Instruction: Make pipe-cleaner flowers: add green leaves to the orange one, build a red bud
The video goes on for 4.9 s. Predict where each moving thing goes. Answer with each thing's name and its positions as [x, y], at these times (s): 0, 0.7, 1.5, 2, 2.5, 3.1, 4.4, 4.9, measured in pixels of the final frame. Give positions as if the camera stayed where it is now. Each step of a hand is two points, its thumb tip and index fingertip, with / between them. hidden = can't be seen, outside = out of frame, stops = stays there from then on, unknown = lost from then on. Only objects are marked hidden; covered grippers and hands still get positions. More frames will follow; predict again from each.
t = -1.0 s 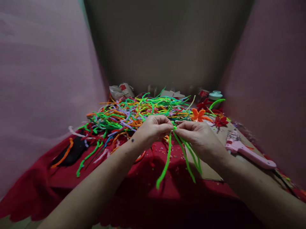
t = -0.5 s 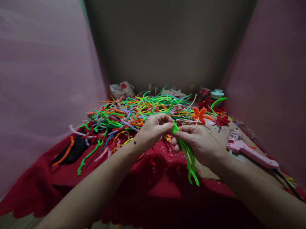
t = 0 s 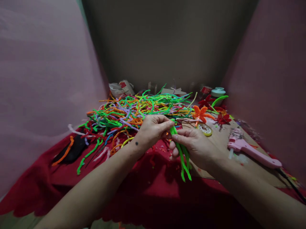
green pipe-cleaner leaf: [180, 150] [177, 138] [175, 132] [173, 131] [171, 129] [169, 130] [172, 130] [174, 134]
left hand: [176, 123]/[173, 129] [174, 119]/[167, 127] [177, 124]/[170, 131] [175, 122]/[169, 129] [177, 126]/[170, 133] [178, 137]/[180, 138] [172, 130]/[175, 133] [175, 134]/[176, 138]
right hand: [170, 137]/[170, 142] [170, 136]/[170, 139] [172, 138]/[172, 142] [173, 138]/[173, 144] [175, 138]/[174, 142] [179, 141]/[184, 148] [180, 129]/[184, 138] [181, 131]/[183, 135]

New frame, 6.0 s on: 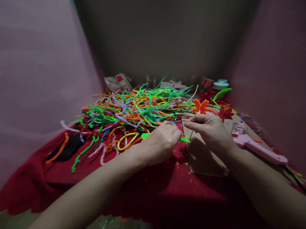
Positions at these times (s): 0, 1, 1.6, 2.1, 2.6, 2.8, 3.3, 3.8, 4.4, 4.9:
green pipe-cleaner leaf: [165, 137] [166, 116] [170, 125] [167, 127] [185, 117] [190, 114] [187, 117] [189, 120] stops
left hand: [172, 133]/[175, 139] [181, 123]/[177, 132] [174, 118]/[168, 126] [165, 113]/[161, 120] [151, 101]/[152, 106] [151, 100]/[151, 105] [141, 92]/[143, 95] [146, 105]/[145, 105] [145, 99]/[149, 98] [146, 101]/[149, 102]
right hand: [183, 123]/[184, 129] [179, 124]/[178, 131] [174, 134]/[179, 142] [174, 139]/[180, 147] unknown

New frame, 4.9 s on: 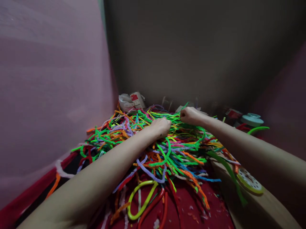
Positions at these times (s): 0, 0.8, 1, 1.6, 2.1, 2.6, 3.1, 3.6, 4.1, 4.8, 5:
pair of long green pipe cleaners: hidden [171, 117] [174, 108] [238, 68] [240, 107] [240, 158] [240, 173] [231, 176] [231, 176] [232, 182] [232, 183]
left hand: [166, 129]/[168, 129] [167, 129]/[168, 129] [167, 129]/[167, 128] [172, 123]/[175, 114] [181, 122]/[182, 125] [213, 142]/[211, 139] [233, 158]/[228, 161] [238, 178]/[227, 179] [226, 176]/[224, 176] [226, 186]/[222, 176] [226, 187]/[221, 175]
right hand: [183, 119]/[181, 120] [179, 118]/[177, 119] [185, 101]/[184, 102] [232, 66]/[237, 67] [237, 103]/[234, 102] [234, 157]/[229, 157] [238, 177]/[227, 172] [230, 184]/[230, 194] [237, 186]/[241, 203] [239, 190]/[239, 193] [237, 206]/[227, 190]

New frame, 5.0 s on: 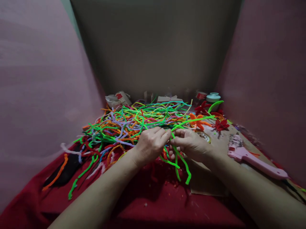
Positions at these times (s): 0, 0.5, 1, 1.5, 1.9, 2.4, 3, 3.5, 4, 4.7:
pair of long green pipe cleaners: [173, 135] [170, 134] [173, 131] [171, 133] [162, 133] [165, 130] [163, 131] [146, 124] [148, 124] [158, 130]
left hand: [169, 138]/[170, 134] [172, 134]/[172, 135] [169, 131]/[174, 125] [173, 131]/[174, 139] [149, 112]/[149, 117] [144, 109]/[149, 108] [164, 123]/[164, 127] [144, 111]/[146, 115] [148, 113]/[149, 117] [161, 121]/[160, 126]
right hand: [170, 144]/[170, 140] [168, 135]/[171, 143] [174, 132]/[178, 137] [168, 143]/[175, 148] [169, 140]/[168, 144] [169, 137]/[167, 140] [167, 142]/[164, 148] [163, 150]/[160, 157] [163, 151]/[160, 158] [163, 151]/[163, 158]

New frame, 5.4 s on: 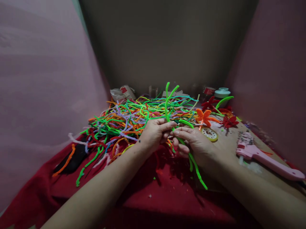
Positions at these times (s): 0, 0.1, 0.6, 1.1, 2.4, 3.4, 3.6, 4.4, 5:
pair of long green pipe cleaners: [174, 130] [175, 130] [177, 129] [180, 129] [182, 128] [179, 133] [178, 134] [180, 131] [174, 126]
left hand: [178, 123]/[173, 128] [178, 123]/[174, 126] [178, 125]/[173, 124] [178, 129]/[184, 128] [167, 139]/[167, 139] [176, 134]/[173, 139] [174, 133]/[172, 140] [178, 134]/[175, 139] [174, 124]/[170, 131]
right hand: [173, 132]/[173, 135] [173, 132]/[174, 135] [177, 131]/[176, 136] [181, 131]/[183, 134] [183, 129]/[182, 136] [179, 136]/[188, 143] [177, 135]/[187, 145] [181, 137]/[186, 142] [178, 132]/[178, 139]

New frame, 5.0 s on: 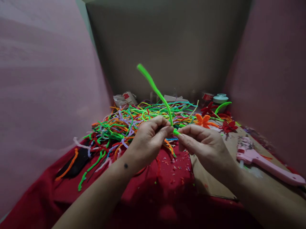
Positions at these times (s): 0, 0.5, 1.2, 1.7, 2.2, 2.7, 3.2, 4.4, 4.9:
pair of long green pipe cleaners: [174, 130] [168, 133] [164, 125] [168, 131] [166, 136] [181, 167] [178, 164] [183, 149] [177, 147]
left hand: [174, 128]/[170, 135] [166, 130]/[160, 137] [155, 119]/[148, 126] [158, 121]/[150, 128] [158, 122]/[150, 129] [168, 138]/[161, 144] [169, 134]/[167, 137] [169, 122]/[166, 124] [165, 124]/[163, 130]
right hand: [178, 136]/[178, 143] [174, 140]/[180, 153] [184, 139]/[196, 152] [185, 145]/[188, 152] [182, 154]/[192, 166] [168, 134]/[164, 135] [174, 138]/[175, 149] [166, 135]/[171, 149] [169, 143]/[169, 147]

